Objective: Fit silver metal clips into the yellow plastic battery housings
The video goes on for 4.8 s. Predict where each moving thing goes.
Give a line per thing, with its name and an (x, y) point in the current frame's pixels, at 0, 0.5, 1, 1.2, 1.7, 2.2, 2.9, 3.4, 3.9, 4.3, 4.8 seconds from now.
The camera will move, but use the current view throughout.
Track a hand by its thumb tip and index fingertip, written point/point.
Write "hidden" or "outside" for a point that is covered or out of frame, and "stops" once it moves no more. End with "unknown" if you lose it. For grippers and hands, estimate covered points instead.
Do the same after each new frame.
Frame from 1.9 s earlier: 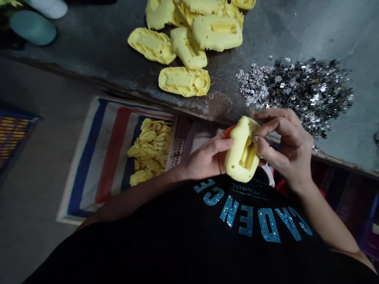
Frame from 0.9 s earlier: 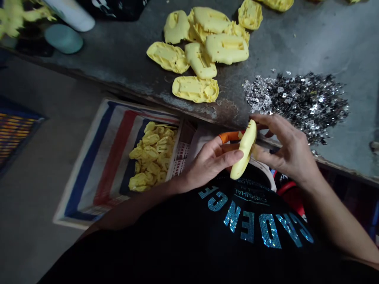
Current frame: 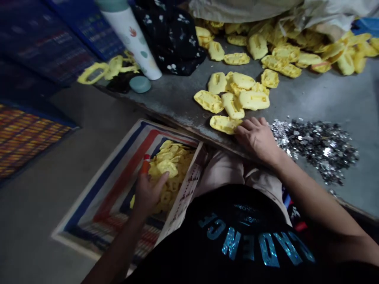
yellow plastic battery housing: (226, 125) (281, 176) (268, 184) (266, 185) (271, 175) (277, 188) (279, 190) (279, 191) (282, 195) (284, 199) (285, 198)
small silver metal clip: hidden hidden hidden hidden (287, 164) (289, 170) (284, 174) hidden hidden hidden hidden
right hand: (237, 131)/(236, 136) (278, 196)/(263, 188) (287, 161)/(281, 161) (295, 164)/(291, 160) (290, 167)/(289, 167) (289, 178)/(290, 176) (287, 178)/(286, 176) (292, 179)/(290, 174) (293, 184)/(288, 178) (293, 183)/(288, 178) (290, 183)/(283, 173)

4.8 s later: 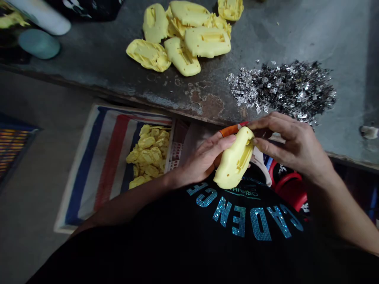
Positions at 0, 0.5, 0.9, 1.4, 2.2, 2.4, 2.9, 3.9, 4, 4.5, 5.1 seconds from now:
yellow plastic battery housing: (235, 158) (237, 152) (239, 157) (225, 130) (231, 124) (225, 125) (227, 125) (238, 141) stops
small silver metal clip: hidden hidden hidden hidden (312, 127) hidden hidden (250, 133) (251, 131) (250, 132) (246, 131)
left hand: (241, 134)/(247, 126) (236, 141)/(247, 134) (235, 160)/(245, 141) (230, 154)/(225, 107) (222, 120)/(236, 118) (207, 120)/(232, 119) (216, 121)/(234, 119) (227, 133)/(248, 126) (229, 133)/(249, 125) (231, 134)/(246, 130) (230, 134)/(247, 134)
right hand: (251, 141)/(244, 132) (252, 141)/(251, 133) (254, 146)/(258, 138) (258, 150)/(257, 144) (311, 130)/(313, 129) (275, 121)/(271, 119) (271, 123)/(271, 125) (254, 134)/(255, 137) (254, 133)/(256, 136) (253, 133)/(255, 137) (247, 131)/(249, 135)

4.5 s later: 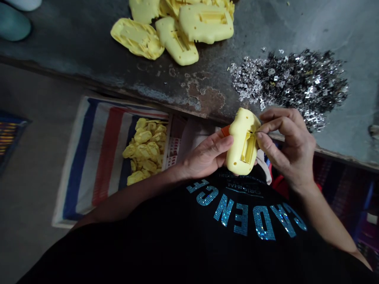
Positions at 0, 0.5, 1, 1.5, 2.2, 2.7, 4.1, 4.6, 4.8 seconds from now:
yellow plastic battery housing: (243, 142) (242, 143) (240, 143) (241, 148) (242, 150) (244, 150) (246, 151) (249, 135) (238, 141)
left hand: (233, 135)/(248, 128) (232, 135)/(250, 132) (226, 130)/(249, 136) (227, 133)/(253, 143) (228, 133)/(255, 143) (230, 135)/(260, 138) (246, 164)/(249, 126) (242, 158)/(243, 145) (235, 154)/(236, 139)
right hand: (256, 133)/(259, 137) (250, 130)/(252, 134) (258, 137)/(248, 130) (257, 140)/(245, 131) (260, 141)/(248, 140) (267, 142)/(252, 143) (247, 146)/(251, 121) (247, 139)/(260, 110) (242, 141)/(250, 112)

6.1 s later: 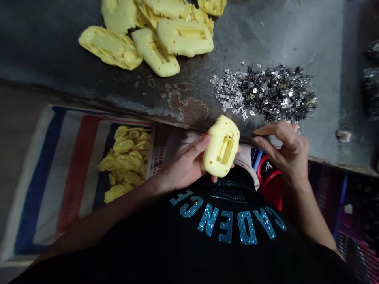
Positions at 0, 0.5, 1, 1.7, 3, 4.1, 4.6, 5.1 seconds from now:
yellow plastic battery housing: (221, 146) (226, 154) (227, 156) (231, 156) hidden hidden hidden hidden
yellow plastic battery housing: (185, 38) (185, 38) (185, 38) (185, 38) (188, 41) (237, 180) hidden hidden
small silver metal clip: (253, 136) (242, 150) (237, 149) hidden hidden hidden hidden hidden
left hand: (211, 134)/(232, 132) (214, 142)/(241, 137) (218, 142)/(243, 140) (230, 165)/(234, 136) (130, 144)/(128, 136) (227, 177)/(233, 152) unknown
right hand: (252, 137)/(252, 137) (243, 154)/(243, 154) (242, 154)/(232, 153) (238, 152)/(238, 130) (195, 77)/(192, 35) (286, 142)/(280, 140) (287, 142)/(286, 140) (286, 143)/(285, 143)

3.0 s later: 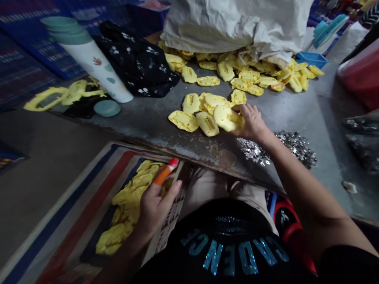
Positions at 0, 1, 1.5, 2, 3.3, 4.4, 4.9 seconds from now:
yellow plastic battery housing: (228, 118) (272, 215) hidden hidden (260, 203) (266, 205) (261, 200)
small silver metal clip: hidden (296, 181) (297, 185) (298, 185) (270, 189) hidden hidden
left hand: (178, 179)/(175, 172) (259, 213)/(258, 192) unknown
right hand: (227, 134)/(229, 114) (301, 187)/(295, 185) (301, 188)/(300, 185) (301, 188)/(300, 188) (273, 195)/(269, 191) (267, 196)/(270, 187) (263, 194)/(266, 183)

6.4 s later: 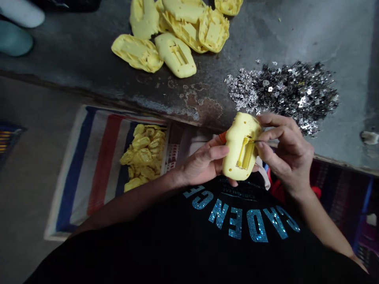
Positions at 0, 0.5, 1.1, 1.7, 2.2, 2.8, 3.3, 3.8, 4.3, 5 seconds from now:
yellow plastic battery housing: (242, 147) (244, 155) (243, 155) (244, 154) (246, 156) (244, 157) (244, 155) (245, 155) (242, 152) (234, 156)
left hand: (230, 144)/(247, 138) (234, 147)/(260, 142) (232, 147)/(257, 139) (231, 142)/(258, 143) (232, 144)/(257, 140) (233, 145)/(255, 144) (232, 143)/(257, 140) (241, 156)/(249, 130) (242, 160)/(247, 132) (228, 158)/(239, 139)
right hand: (255, 142)/(257, 146) (262, 144)/(267, 150) (255, 149)/(262, 151) (262, 145)/(256, 142) (264, 153)/(253, 148) (259, 154)/(248, 149) (266, 151)/(255, 144) (253, 150)/(248, 124) (246, 149)/(243, 120) (247, 149)/(247, 122)

